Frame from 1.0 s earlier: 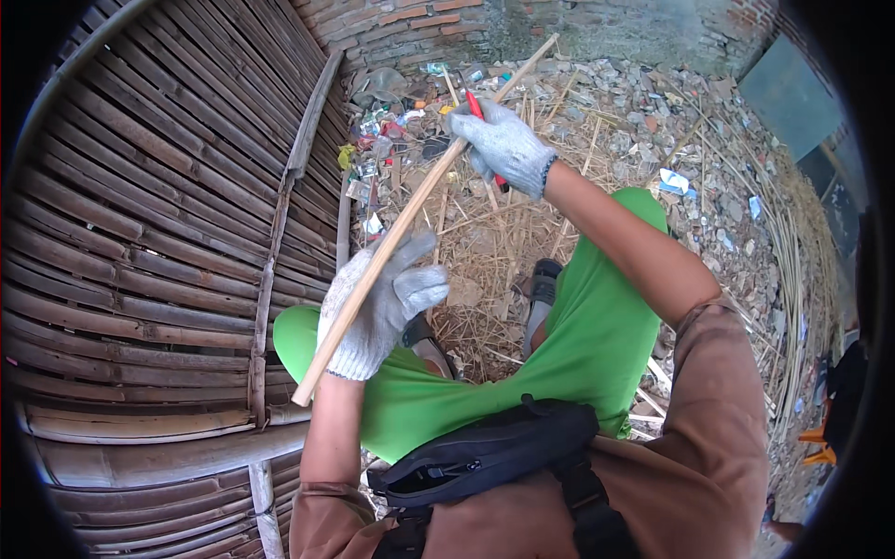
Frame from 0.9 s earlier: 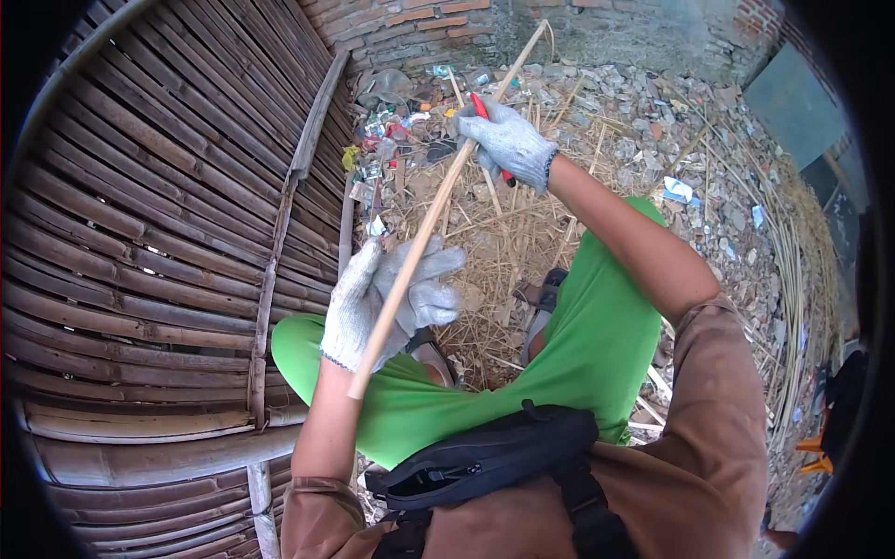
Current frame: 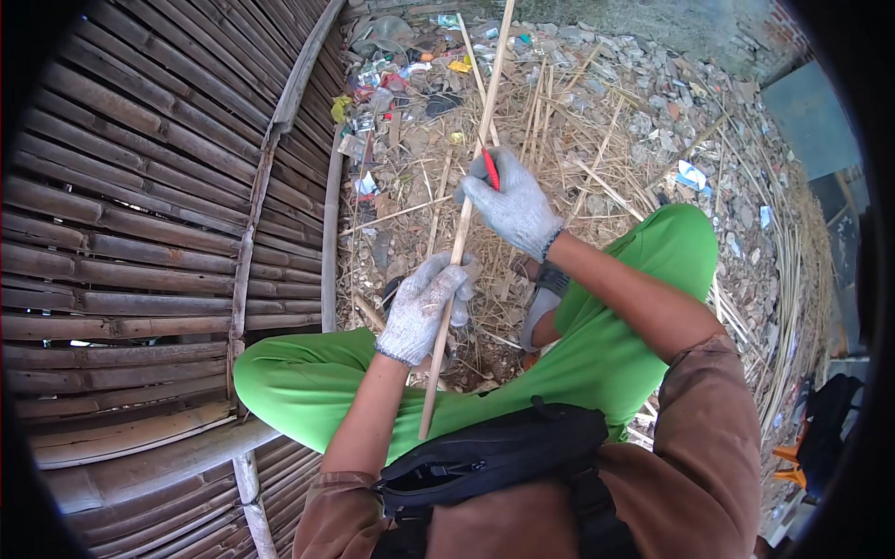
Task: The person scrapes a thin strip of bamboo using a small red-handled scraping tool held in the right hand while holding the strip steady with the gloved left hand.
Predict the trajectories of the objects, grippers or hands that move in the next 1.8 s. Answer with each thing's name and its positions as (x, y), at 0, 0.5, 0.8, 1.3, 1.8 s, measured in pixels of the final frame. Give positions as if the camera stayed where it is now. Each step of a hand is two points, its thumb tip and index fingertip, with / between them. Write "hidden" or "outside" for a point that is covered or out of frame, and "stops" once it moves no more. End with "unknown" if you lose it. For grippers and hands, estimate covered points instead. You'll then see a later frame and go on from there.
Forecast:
long thin bamboo strip: (466, 217) (447, 232) (443, 235) (467, 257) (462, 270)
red-handled scraping knife: (491, 169) (478, 211) (470, 221) (488, 225) (491, 236)
left hand: (460, 272)/(468, 262) (442, 259)/(459, 261) (443, 240)/(453, 241) (465, 242)/(481, 241) (460, 258)/(478, 259)
right hand: (467, 177)/(481, 171) (469, 221)/(483, 211) (467, 232)/(479, 222) (487, 233)/(497, 225) (484, 246)/(499, 244)

